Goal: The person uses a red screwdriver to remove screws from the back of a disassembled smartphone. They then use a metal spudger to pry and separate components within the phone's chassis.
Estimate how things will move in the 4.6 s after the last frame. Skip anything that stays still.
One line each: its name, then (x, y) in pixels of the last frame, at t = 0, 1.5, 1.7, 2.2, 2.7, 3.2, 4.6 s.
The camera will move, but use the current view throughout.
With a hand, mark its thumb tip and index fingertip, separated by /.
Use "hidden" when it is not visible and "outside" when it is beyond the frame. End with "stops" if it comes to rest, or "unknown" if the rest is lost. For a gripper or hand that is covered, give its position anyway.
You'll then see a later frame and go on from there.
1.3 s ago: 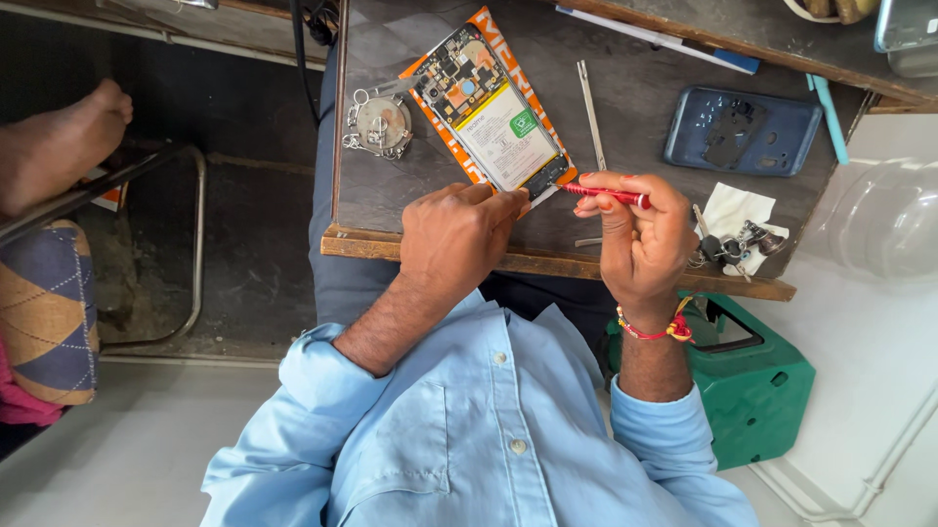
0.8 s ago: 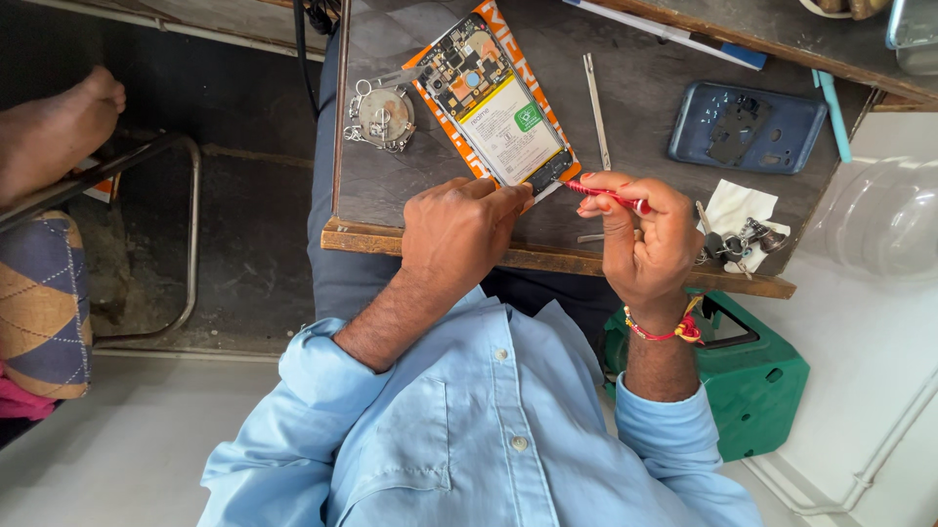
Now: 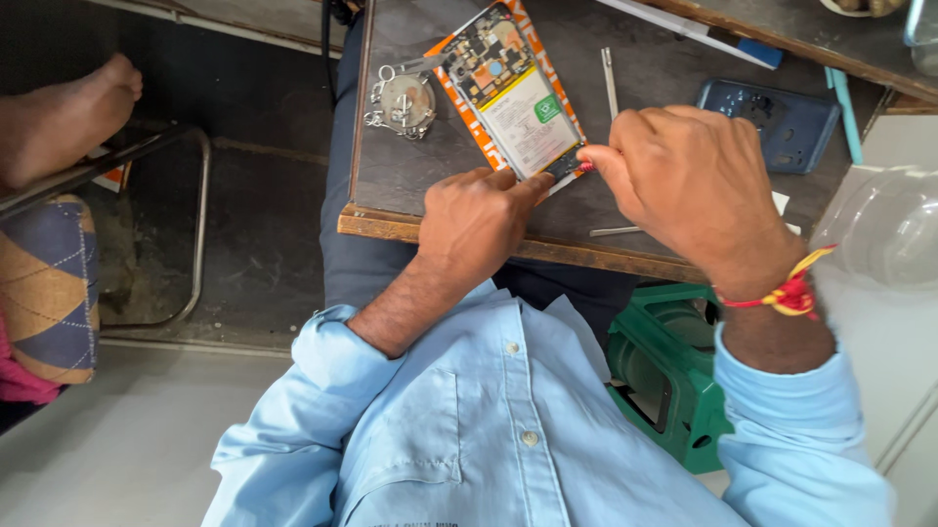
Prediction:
red screwdriver: (588, 167) (589, 177) (589, 177) (642, 199) (664, 250) (754, 283) (612, 177)
left hand: (530, 199)/(544, 181) (527, 201)/(551, 172) (527, 203)/(551, 174) (526, 200)/(551, 172) (611, 224)/(614, 201) (751, 93)/(745, 64) (533, 194)/(544, 176)
right hand: (580, 160)/(630, 158) (593, 196)/(613, 183) (596, 193)/(614, 177) (641, 198)/(650, 191) (666, 249)/(669, 239) (762, 287)/(777, 286) (611, 171)/(630, 174)

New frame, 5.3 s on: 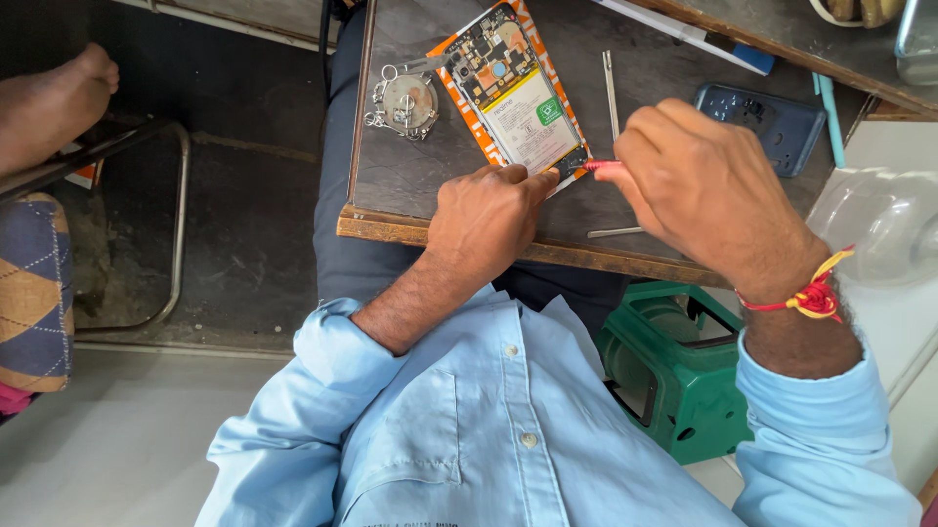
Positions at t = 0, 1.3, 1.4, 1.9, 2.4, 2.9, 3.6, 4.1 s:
red screwdriver: (604, 165) (605, 175) (618, 180) (620, 212) (617, 207) (614, 206) (615, 165) (623, 169)
right hand: (600, 176)/(631, 160) (612, 187)/(621, 171) (626, 186)/(629, 170) (623, 216)/(625, 204) (619, 211)/(620, 200) (614, 209)/(617, 199) (612, 185)/(631, 165) (612, 174)/(622, 166)

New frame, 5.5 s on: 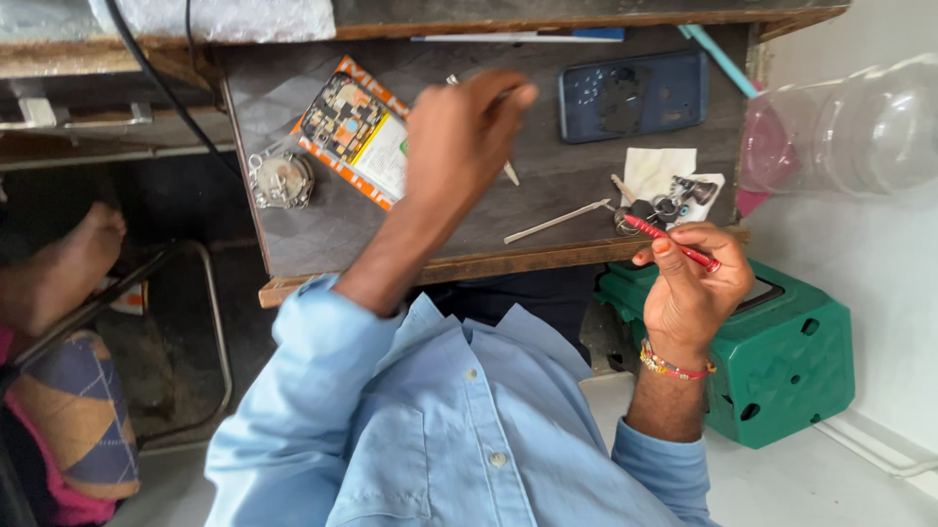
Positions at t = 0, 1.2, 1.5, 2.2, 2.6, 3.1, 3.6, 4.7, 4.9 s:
red screwdriver: (663, 237) (488, 167) (476, 169) (459, 153) (431, 169) (430, 172) (431, 168) (442, 164) (433, 167)
left hand: (530, 91)/(520, 87) (434, 229)/(444, 187) (434, 230)/(444, 188) (433, 231)/(444, 188) (432, 231)/(443, 187) stops
right hand: (666, 241)/(680, 237) (478, 161)/(497, 152) (469, 160)/(480, 155) (445, 169)/(464, 143) (446, 172)/(467, 155) (477, 181)/(457, 171) (457, 183)/(455, 162) (455, 176)/(443, 155) (446, 179)/(435, 159)

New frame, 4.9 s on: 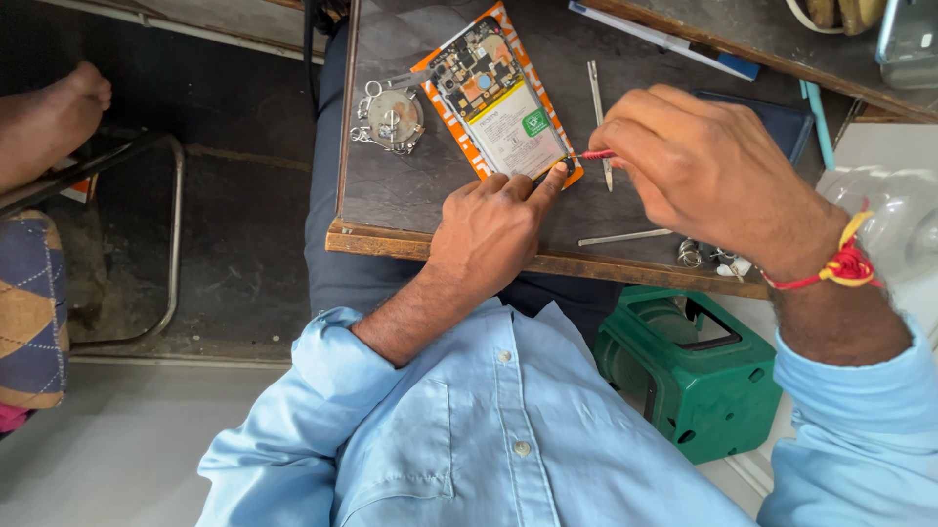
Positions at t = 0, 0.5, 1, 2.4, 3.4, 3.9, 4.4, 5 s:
red screwdriver: (601, 154) (636, 154) (614, 204) (610, 184) (652, 180) (688, 249) (765, 275) (639, 183)
opened smartphone with exposed battery: (500, 105) (501, 106) (508, 107) (502, 107) (500, 105) (535, 105) (535, 105) (509, 101)
left hand: (526, 217)/(559, 163) (526, 214)/(560, 163) (534, 208)/(561, 165) (528, 212)/(558, 167) (526, 213)/(555, 167) (637, 213)/(635, 206) (678, 117)/(663, 96) (537, 185)/(537, 175)
right hand: (609, 170)/(608, 147) (649, 162)/(653, 148) (616, 218)/(619, 198) (628, 199)/(623, 183) (655, 183)/(665, 180) (696, 253)/(699, 243) (770, 283)/(775, 285) (644, 182)/(656, 172)

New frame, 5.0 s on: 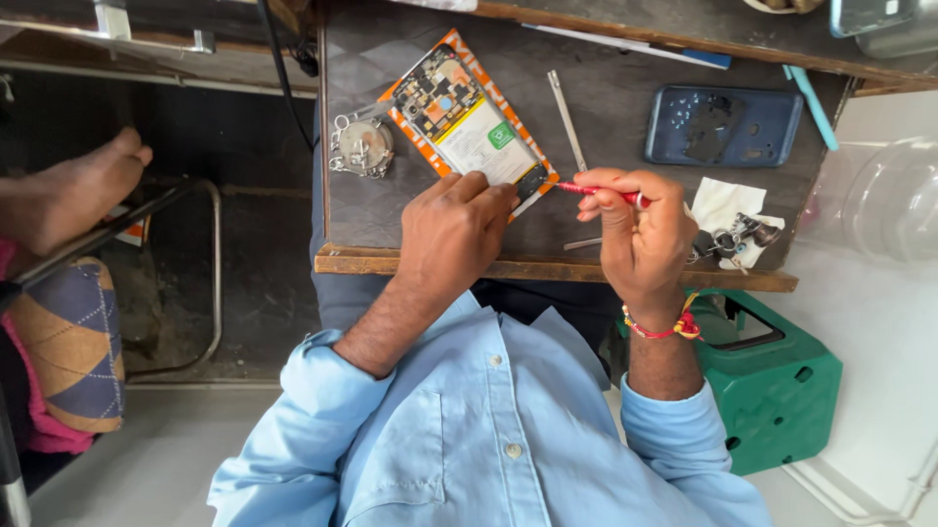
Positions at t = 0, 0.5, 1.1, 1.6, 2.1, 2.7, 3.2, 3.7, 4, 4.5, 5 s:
red screwdriver: (601, 192) (584, 187) (581, 185) (540, 175) (552, 172) (560, 173) (604, 244) (710, 269) (712, 270) (626, 204) (598, 158)
left hand: (509, 202)/(508, 193) (504, 210)/(508, 196) (504, 213)/(508, 199) (499, 218)/(522, 189) (499, 218)/(523, 188) (497, 219)/(522, 187) (526, 231)/(523, 189) (663, 159)/(656, 146) (622, 167)/(614, 151) (466, 246)/(455, 235) (464, 252)/(456, 235)
right hand: (604, 190)/(617, 180) (595, 184)/(609, 177) (579, 183)/(574, 176) (554, 186)/(573, 169) (562, 195)/(583, 165) (571, 186)/(584, 169) (613, 249)/(616, 241) (707, 271)/(709, 266) (703, 276)/(715, 270) (625, 217)/(639, 225) (601, 180)/(614, 176)

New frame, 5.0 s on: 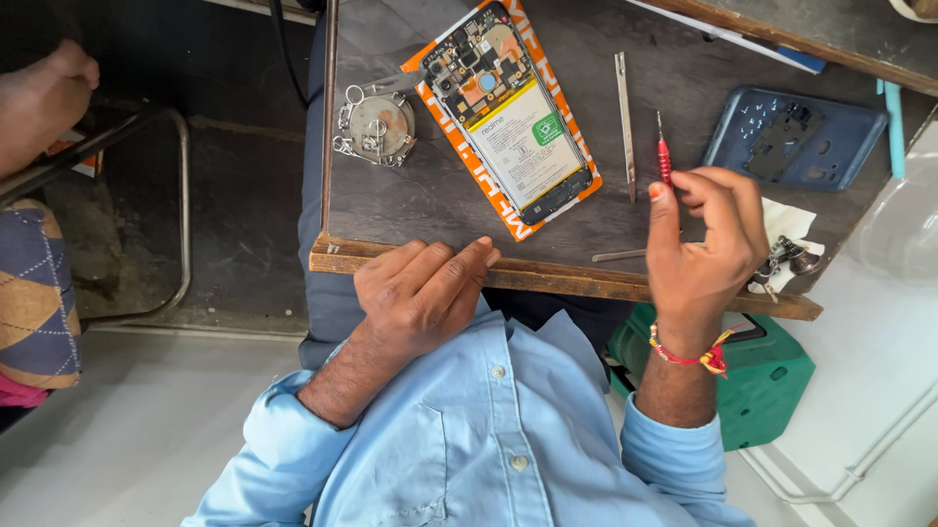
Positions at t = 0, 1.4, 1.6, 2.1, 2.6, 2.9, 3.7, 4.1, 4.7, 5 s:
red screwdriver: (664, 164) (655, 202) stops
opened smartphone with exposed battery: (506, 114) (499, 156) (508, 148) (510, 143) (514, 144) (521, 143) (529, 136) stops
metal spudger: (626, 126) (626, 126) (626, 126) (624, 123) (636, 117) (672, 229) (569, 354) (568, 349) (547, 323) (561, 334)
left hand: (490, 255)/(485, 238) (378, 112)/(457, 17) (393, 93)/(497, 17) (398, 88)/(533, 45) (406, 86)/(538, 51) (415, 84)/(548, 63) (422, 88)/(541, 75) (427, 89)/(545, 74) stops
right hand: (655, 185)/(672, 183) (604, 202)/(625, 164) (631, 145)/(662, 126) (629, 144)/(639, 151) (626, 154)/(642, 145) (669, 237)/(682, 219) (568, 341)/(563, 324) (566, 339)/(558, 318) (547, 315)/(534, 305) (552, 318)/(546, 313)

